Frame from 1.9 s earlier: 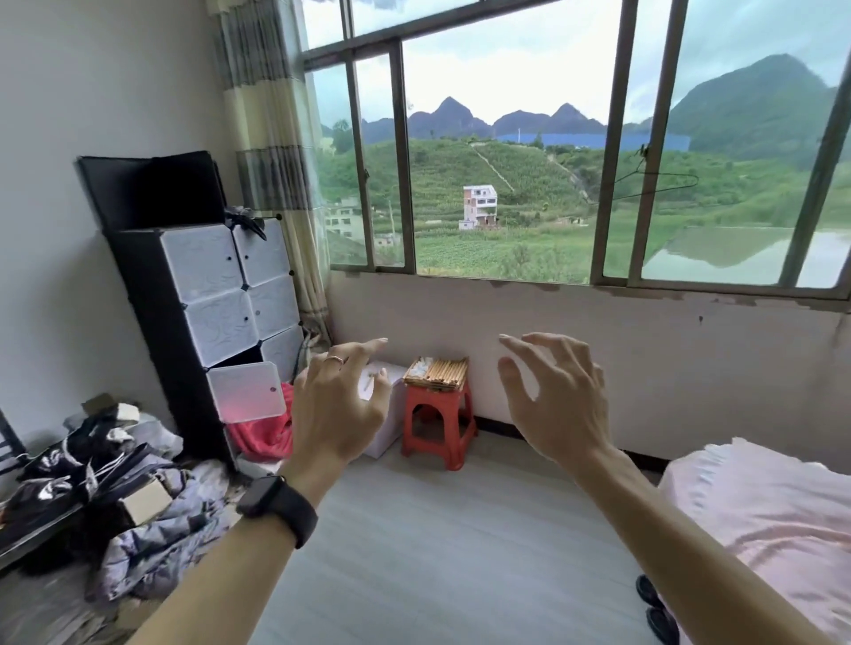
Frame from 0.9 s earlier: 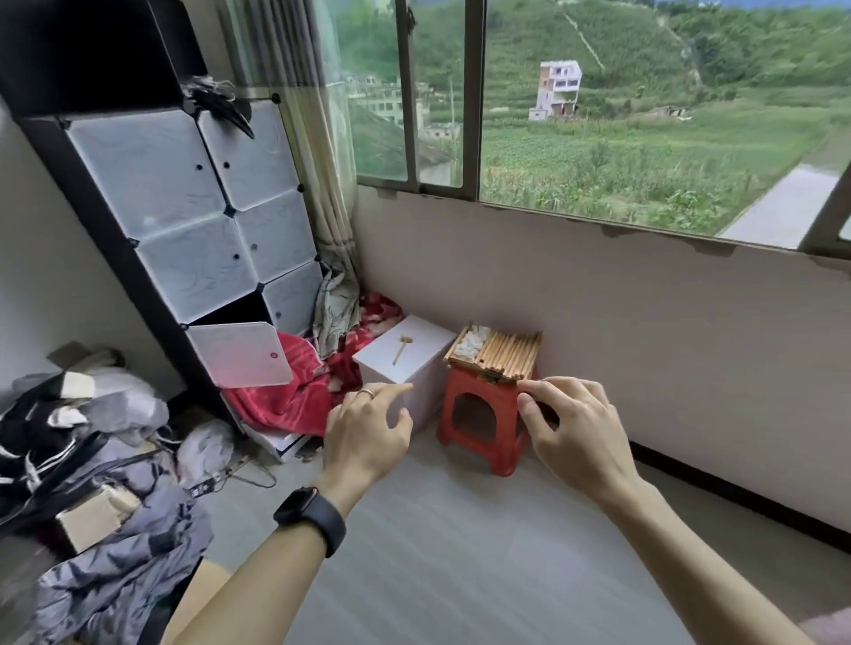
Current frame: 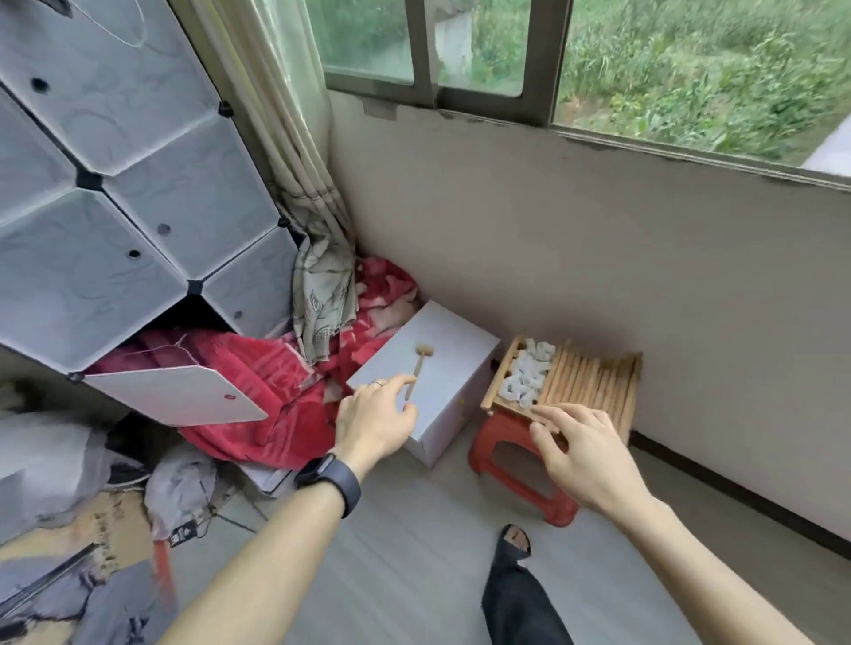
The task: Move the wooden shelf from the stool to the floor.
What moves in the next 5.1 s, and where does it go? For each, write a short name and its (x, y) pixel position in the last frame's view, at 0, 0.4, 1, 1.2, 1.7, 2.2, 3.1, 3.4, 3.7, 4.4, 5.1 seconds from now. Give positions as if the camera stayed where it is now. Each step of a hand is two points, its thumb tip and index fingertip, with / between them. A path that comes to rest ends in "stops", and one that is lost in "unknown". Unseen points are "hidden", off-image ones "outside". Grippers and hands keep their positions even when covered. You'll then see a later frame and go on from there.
small wooden mallet: (419, 366) (419, 366) (419, 366) (420, 363) (471, 338) (586, 371) (595, 391) (596, 387) (595, 390) (602, 393) (640, 412)
slatted wooden shelf: (564, 388) (564, 388) (564, 388) (564, 388) (564, 388) (564, 388) (564, 388) (564, 388) (562, 388) (563, 386) (587, 398)
pair of wooden sticks: hidden hidden hidden hidden hidden (552, 377) (552, 377) (552, 377) (551, 383) (550, 380) (571, 383)
handful of white plastic connectors: hidden hidden (545, 348) (545, 348) (545, 348) (545, 348) (545, 348) (545, 348) (543, 353) (546, 349) (575, 338)
left hand: (408, 402)/(412, 375) (412, 336)/(412, 325) (417, 380)/(408, 374) (412, 383)/(408, 382) (447, 355)/(449, 354) (509, 358)/(509, 351) (507, 365)/(508, 352) (509, 354)/(504, 357) (507, 350)/(511, 365) (510, 344)/(506, 359) (529, 324)/(517, 345)
right hand: (536, 423)/(532, 404) (486, 337)/(483, 335) (447, 378)/(449, 369) (443, 388)/(445, 375) (464, 332)/(462, 339) (575, 376)/(576, 385) (588, 398)/(597, 400) (632, 387)/(636, 393) (629, 386)/(622, 407) (640, 386)/(622, 408) (700, 414)/(674, 444)

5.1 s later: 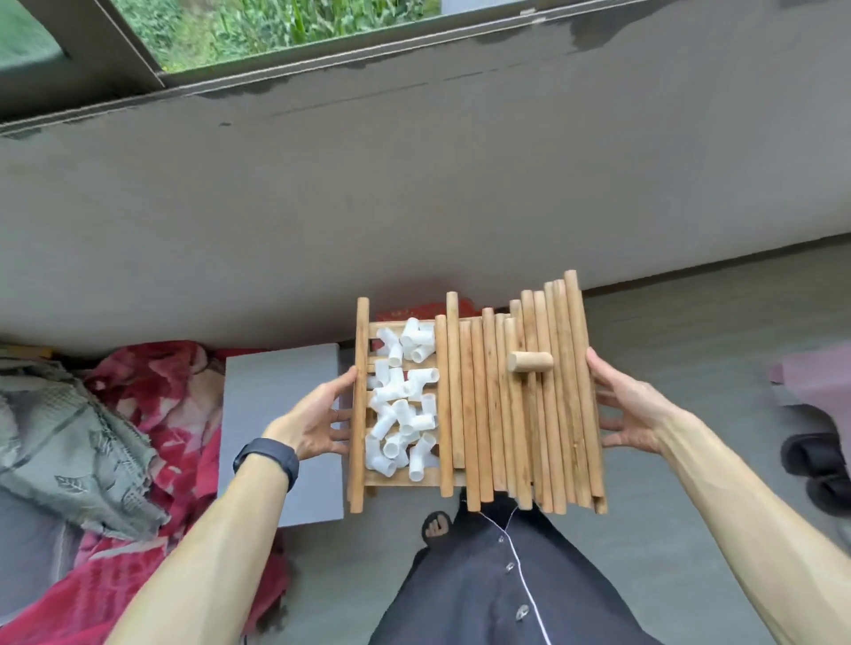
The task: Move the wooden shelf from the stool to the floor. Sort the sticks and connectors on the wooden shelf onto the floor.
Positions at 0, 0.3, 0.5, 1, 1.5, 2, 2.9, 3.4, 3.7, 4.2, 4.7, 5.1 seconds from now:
small wooden mallet: (532, 388) (620, 505) (737, 631) outside outside outside outside outside outside outside outside outside
slatted wooden shelf: (475, 402) (538, 484) (639, 573) outside outside outside outside outside outside outside outside outside
pair of wooden sticks: (449, 395) (513, 464) (613, 538) outside outside outside outside outside outside outside stops
handful of white plastic connectors: (386, 428) (429, 476) (521, 521) outside outside outside outside outside outside outside stops
handful of white plastic connectors: (418, 340) (500, 389) (622, 456) outside outside outside outside outside outside (577, 641) stops
left hand: (362, 368)/(366, 388) (430, 399)/(420, 422) (545, 443)/(516, 451) outside outside outside outside outside outside outside outside outside
right hand: (580, 354)/(568, 379) (704, 499)/(663, 503) outside/(775, 644) outside outside outside outside outside outside outside outside outside

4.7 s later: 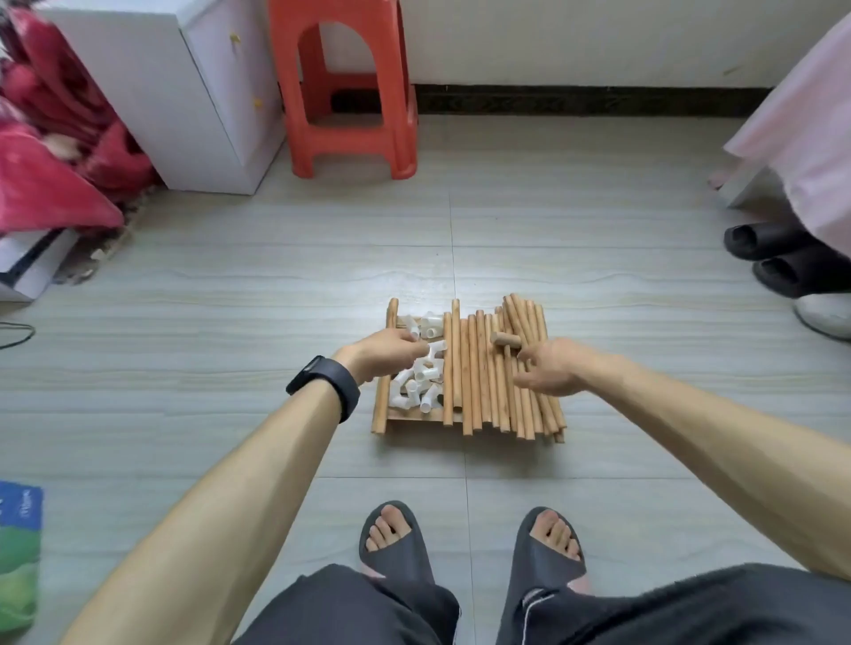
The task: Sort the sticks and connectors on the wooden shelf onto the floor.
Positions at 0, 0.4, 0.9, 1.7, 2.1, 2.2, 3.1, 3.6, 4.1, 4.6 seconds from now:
small wooden mallet: (508, 360) (508, 360) (509, 350) (639, 434) (682, 502) (684, 505) (643, 498) stops
left hand: (424, 345)/(418, 356) (446, 364)/(442, 363) (473, 424)/(479, 374) (496, 425)/(502, 384) (506, 423)/(512, 396) (508, 417)/(513, 395) (487, 372)/(474, 361) (479, 366)/(443, 337) (469, 361)/(456, 356) (469, 343)/(463, 343)
right hand: (511, 375)/(517, 351) (551, 398)/(557, 391) (502, 380)/(517, 381) (626, 460)/(635, 472) (677, 544)/(679, 542) (674, 543)/(689, 537) (539, 376)/(561, 378) (538, 375)/(557, 375) (535, 378)/(554, 383) (536, 382)/(557, 382)

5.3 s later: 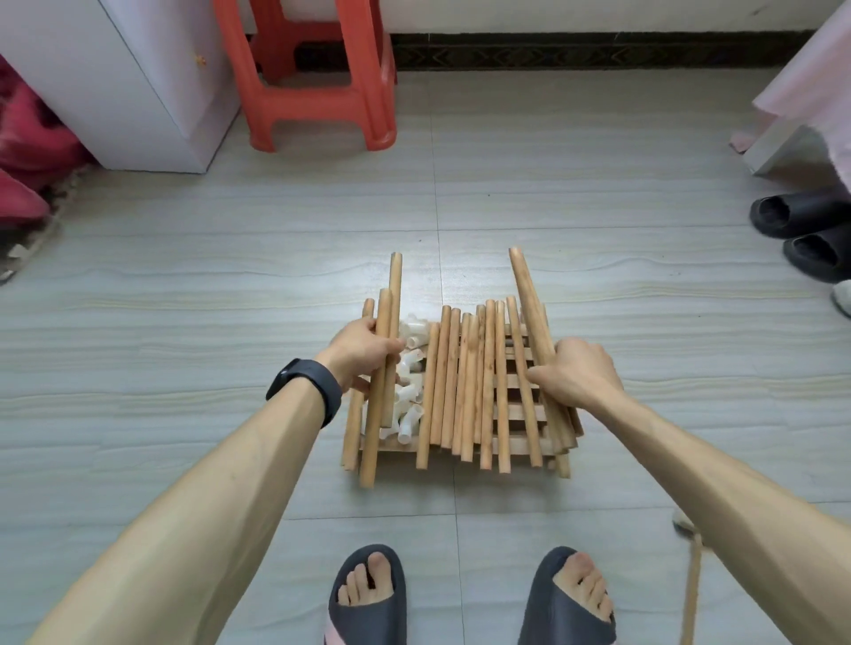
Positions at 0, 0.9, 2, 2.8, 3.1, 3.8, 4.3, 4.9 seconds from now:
pair of wooden sticks: (383, 370) (237, 456) (208, 446) (200, 448) stops
bunch of wooden sticks: (545, 352) (245, 466) (287, 416) (251, 437) stops
bunch of wooden sticks: (439, 383) (439, 383) (439, 383) (439, 383) (439, 383) (451, 375) (452, 376) (479, 372)
bunch of wooden sticks: (487, 386) (487, 386) (487, 386) (487, 386) (487, 386) (494, 381) (499, 383) (536, 387)
left hand: (404, 339)/(396, 336) (239, 427)/(244, 430) (214, 455)/(229, 424) (290, 379)/(284, 347) (444, 374)/(447, 346) (473, 387)/(461, 361) (477, 388)/(450, 353) (498, 383)/(453, 352)
right hand: (539, 372)/(551, 377) (251, 445)/(257, 459) (273, 424)/(307, 388) (385, 402)/(391, 381) (518, 400)/(539, 389) (482, 394)/(509, 397) (493, 401)/(519, 395) (519, 407)/(544, 399)

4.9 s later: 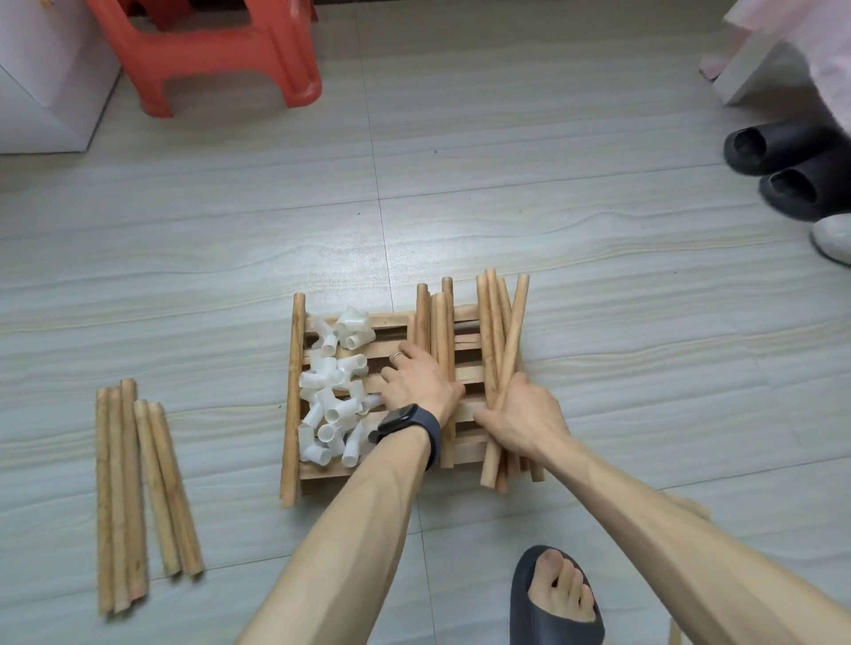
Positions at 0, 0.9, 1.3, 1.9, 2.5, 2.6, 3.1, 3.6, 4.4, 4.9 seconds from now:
bunch of wooden sticks: (435, 372) (120, 441) (51, 565) (71, 517) (86, 517) (90, 513) (105, 500) (85, 502) stops
bunch of wooden sticks: (501, 379) (264, 425) (146, 507) (117, 515) (158, 480) (158, 480) (160, 480) (141, 482) stops
wooden stick: hidden (389, 362) (389, 362) (389, 362) (389, 362) (389, 362) (389, 362) (389, 362) (384, 367) (409, 361)
bunch of wooden sticks: hidden (443, 366) (443, 366) (443, 366) (443, 366) (443, 366) (443, 366) (443, 366) (439, 372) (463, 366)
left hand: (457, 383)/(402, 352) (129, 418)/(116, 408) (53, 537)/(52, 533) (60, 488)/(67, 480) (133, 502)/(64, 486) (121, 498)/(74, 476) (200, 489)/(134, 452) (186, 474)/(131, 442) (380, 372)/(377, 355) (402, 377)/(395, 362)
right hand: (482, 408)/(510, 395) (232, 475)/(264, 448) (105, 560)/(150, 516) (52, 560)/(85, 556) (221, 491)/(238, 495) (205, 498)/(227, 500) (238, 498)/(244, 509) (188, 528)/(198, 492) (410, 378)/(471, 362) (447, 380)/(487, 361)

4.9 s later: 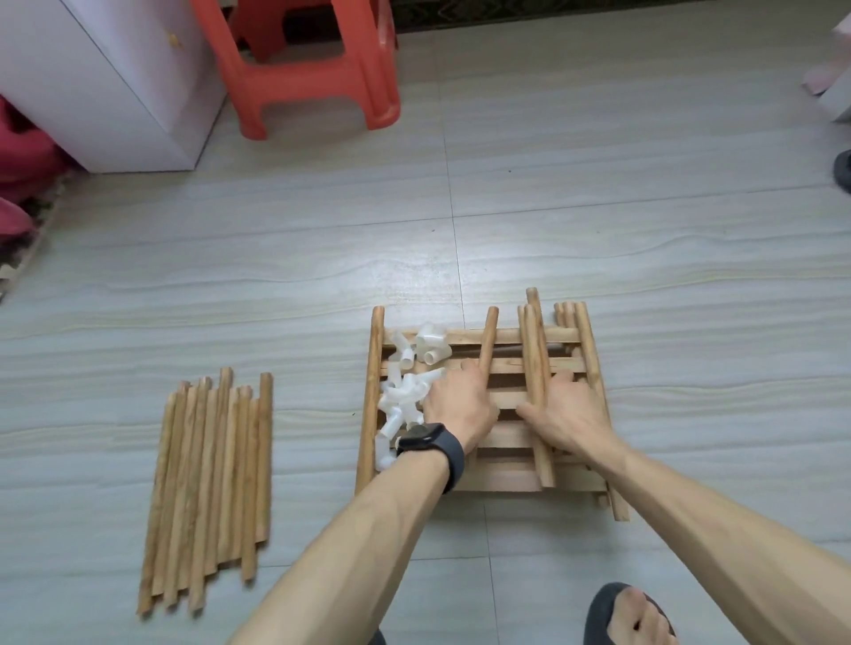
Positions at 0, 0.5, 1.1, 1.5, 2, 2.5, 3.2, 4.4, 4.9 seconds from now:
wooden stick: (483, 379) (271, 440) (255, 460) stops
bunch of wooden sticks: (537, 388) (314, 457) (287, 463) (274, 471) (279, 457) stops
handful of white plastic connectors: (397, 425) (397, 425) (397, 425) (397, 425) (397, 425) (397, 425) (409, 415) outside outside
handful of white plastic connectors: (432, 344) (432, 344) (432, 344) (432, 344) (432, 344) (432, 344) (462, 354) outside outside
left hand: (478, 395)/(471, 379) (274, 455)/(264, 438) (253, 493)/(204, 467) (240, 485)/(201, 461) (261, 449)/(247, 436) (389, 423)/(354, 356) (428, 406)/(417, 378) (150, 632)/(132, 610) (234, 527)/(213, 494)
right hand: (521, 401)/(563, 385) (294, 475)/(328, 449) (291, 517)/(298, 453) (290, 528)/(286, 461) (290, 530)/(277, 473) (423, 378)/(423, 336) (453, 375)/(455, 353) outside/(201, 611) (309, 507)/(308, 482)

